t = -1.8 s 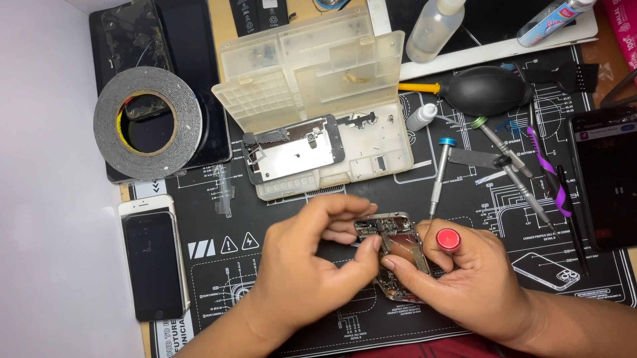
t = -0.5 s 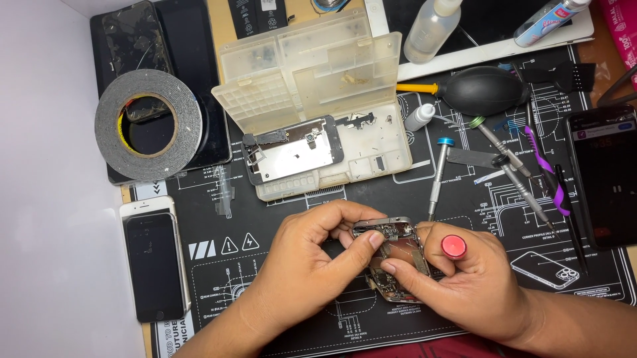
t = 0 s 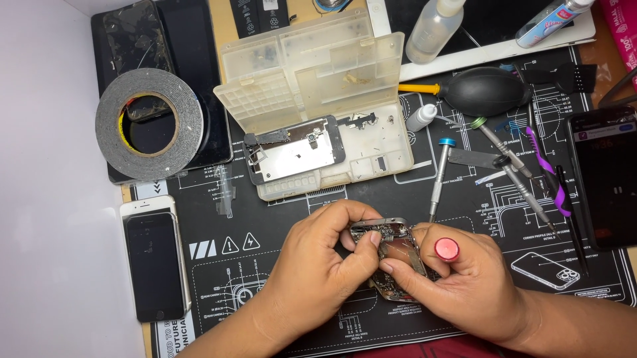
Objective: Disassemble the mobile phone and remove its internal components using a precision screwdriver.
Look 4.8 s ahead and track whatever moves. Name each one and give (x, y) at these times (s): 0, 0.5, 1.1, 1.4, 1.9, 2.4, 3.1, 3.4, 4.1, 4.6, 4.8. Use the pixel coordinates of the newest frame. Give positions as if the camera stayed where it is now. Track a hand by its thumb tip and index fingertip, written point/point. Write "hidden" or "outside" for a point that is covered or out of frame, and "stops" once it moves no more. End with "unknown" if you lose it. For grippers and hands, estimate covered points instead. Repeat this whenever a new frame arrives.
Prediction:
left hand: (376, 239)/(377, 223) (380, 241)/(385, 220) (379, 234)/(388, 219) (376, 234)/(384, 222) (373, 235)/(384, 229) (380, 239)/(374, 210) (376, 237)/(376, 224) (376, 238)/(377, 227) (377, 225)/(368, 216) (365, 229)/(364, 218) (376, 230)/(373, 221)
right hand: (390, 262)/(449, 276) (392, 263)/(453, 275) (391, 259)/(452, 272) (390, 262)/(450, 274) (388, 264)/(448, 278) (391, 259)/(452, 273) (389, 264)/(450, 279) (388, 264)/(448, 282) (402, 257)/(445, 272) (405, 252)/(446, 273) (401, 256)/(449, 281)

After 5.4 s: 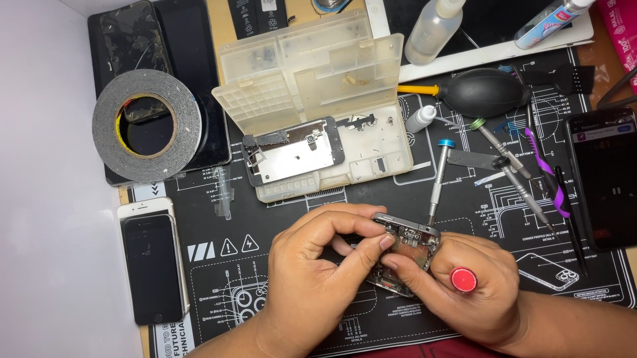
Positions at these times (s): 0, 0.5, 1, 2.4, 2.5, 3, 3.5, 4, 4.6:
opened phone chassis with exposed internals: (401, 250) (407, 243) (406, 244) (396, 275) (397, 275) (397, 275) (392, 267) (393, 267) (387, 267)
red-capped precision screwdriver: (462, 279) (456, 297) (456, 298) (436, 233) (437, 232) (437, 234) (441, 246) (441, 248) (436, 264)
left hand: (387, 236)/(380, 235) (388, 238)/(381, 235) (386, 240)/(378, 240) (364, 222)/(368, 214) (364, 219)/(368, 211) (367, 221)/(369, 212) (370, 225)/(365, 205) (369, 222)/(366, 205) (371, 237)/(370, 226)
right hand: (390, 257)/(454, 292) (395, 251)/(449, 294) (401, 252)/(447, 291) (381, 259)/(442, 257) (382, 258)/(442, 256) (383, 261)/(443, 259) (383, 262)/(446, 273) (383, 263)/(446, 276) (381, 266)/(439, 285)

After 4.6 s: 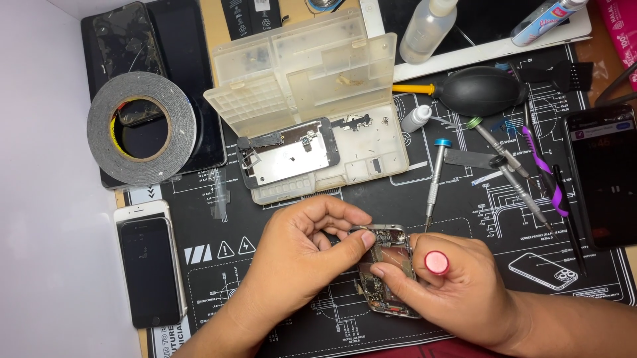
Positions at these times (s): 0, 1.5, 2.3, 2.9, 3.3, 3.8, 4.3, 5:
red-capped precision screwdriver: (436, 263) (442, 253) (435, 255) (443, 245) stops
left hand: (371, 236)/(369, 225) (374, 233)/(376, 215) (370, 232)/(367, 209) (372, 228)/(367, 193) (366, 239)/(370, 196) (369, 227)/(377, 213) stops
right hand: (381, 265)/(439, 284) (383, 263)/(447, 278) (378, 268)/(442, 282) (383, 260)/(448, 271) stops

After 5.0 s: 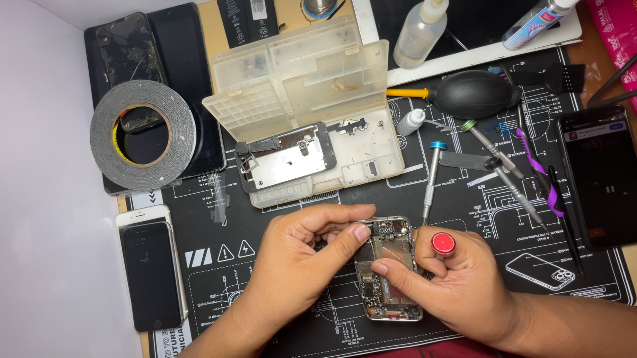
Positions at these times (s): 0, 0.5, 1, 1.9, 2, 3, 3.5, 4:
red-capped precision screwdriver: (442, 249) (441, 247) (441, 247) (439, 249) (437, 252) (438, 253) (435, 262) (433, 264)
left hand: (367, 232)/(372, 213) (367, 231)/(373, 213) (365, 231)/(373, 212) (370, 235)/(375, 219) (370, 237)/(373, 223) (377, 244)/(374, 223) (374, 243)/(372, 231) (374, 243)/(374, 233)
right hand: (381, 264)/(446, 275) (382, 263)/(447, 274) (382, 263)/(446, 274) (380, 265)/(443, 276) (378, 269)/(444, 279) (380, 269)/(443, 282) (379, 270)/(439, 286) (379, 269)/(439, 286)

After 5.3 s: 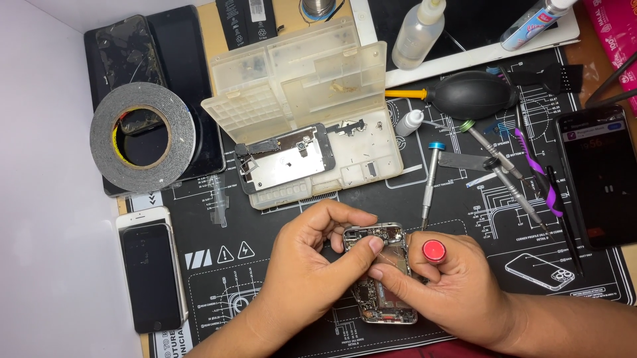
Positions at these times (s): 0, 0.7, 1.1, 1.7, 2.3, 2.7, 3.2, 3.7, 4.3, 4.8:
opened phone chassis with exposed internals: (381, 272) (377, 275) (379, 272) (377, 273) (370, 273) (371, 273) (371, 276) (374, 275) (361, 272) (360, 273)
red-capped precision screwdriver: (433, 254) (427, 261) (431, 251) (427, 256) (416, 259) (417, 259) (420, 259) (422, 249) (425, 240) (468, 244)
left hand: (376, 240)/(372, 225) (374, 241)/(368, 233) (371, 237)/(371, 226) (373, 240)/(368, 229) (370, 244)/(360, 235) (370, 242)/(361, 233) (376, 242)/(366, 234) (366, 239)/(367, 232) (349, 234)/(358, 222) (348, 237)/(356, 223)
right hand: (377, 268)/(440, 281) (375, 271)/(434, 286) (376, 267)/(439, 279) (375, 268)/(433, 282) (373, 265)/(430, 281) (372, 265)/(429, 282) (368, 270)/(430, 284) (370, 268)/(429, 275) (383, 257)/(428, 269) (461, 237)/(429, 252)

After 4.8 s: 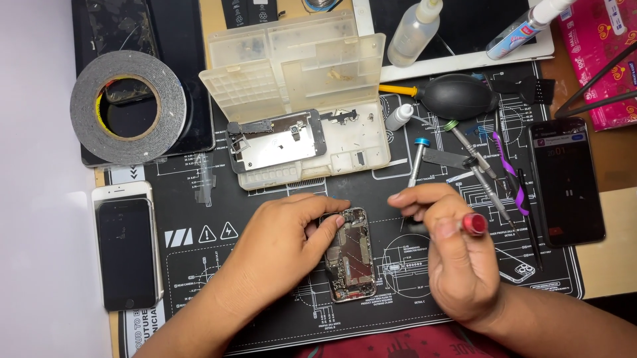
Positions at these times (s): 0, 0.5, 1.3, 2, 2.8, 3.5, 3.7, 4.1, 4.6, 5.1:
opened phone chassis with exposed internals: (347, 255) (350, 257) (353, 257) (356, 259) (359, 262) (361, 256) (361, 262) stops
red-capped precision screwdriver: (453, 226) (444, 199) (423, 199) (414, 213) (401, 229) (406, 229) (406, 229) (420, 230) (408, 242) (408, 235)
left hand: (339, 219)/(346, 207) (340, 221)/(347, 208) (345, 225)/(348, 210) (353, 227)/(343, 214) (353, 232)/(345, 221) (362, 236)/(358, 208) (360, 235)/(358, 208) (361, 235)/(355, 208) (366, 242)/(356, 214) (366, 238)/(355, 211)
right hand: (447, 219)/(416, 234) (448, 196)/(438, 199) (410, 207)/(414, 194) (404, 222)/(401, 207) (387, 231)/(387, 230) (381, 234)/(382, 229) (380, 234)/(383, 231) (380, 239)/(392, 219) (377, 240)/(379, 236) (378, 239)/(383, 237)

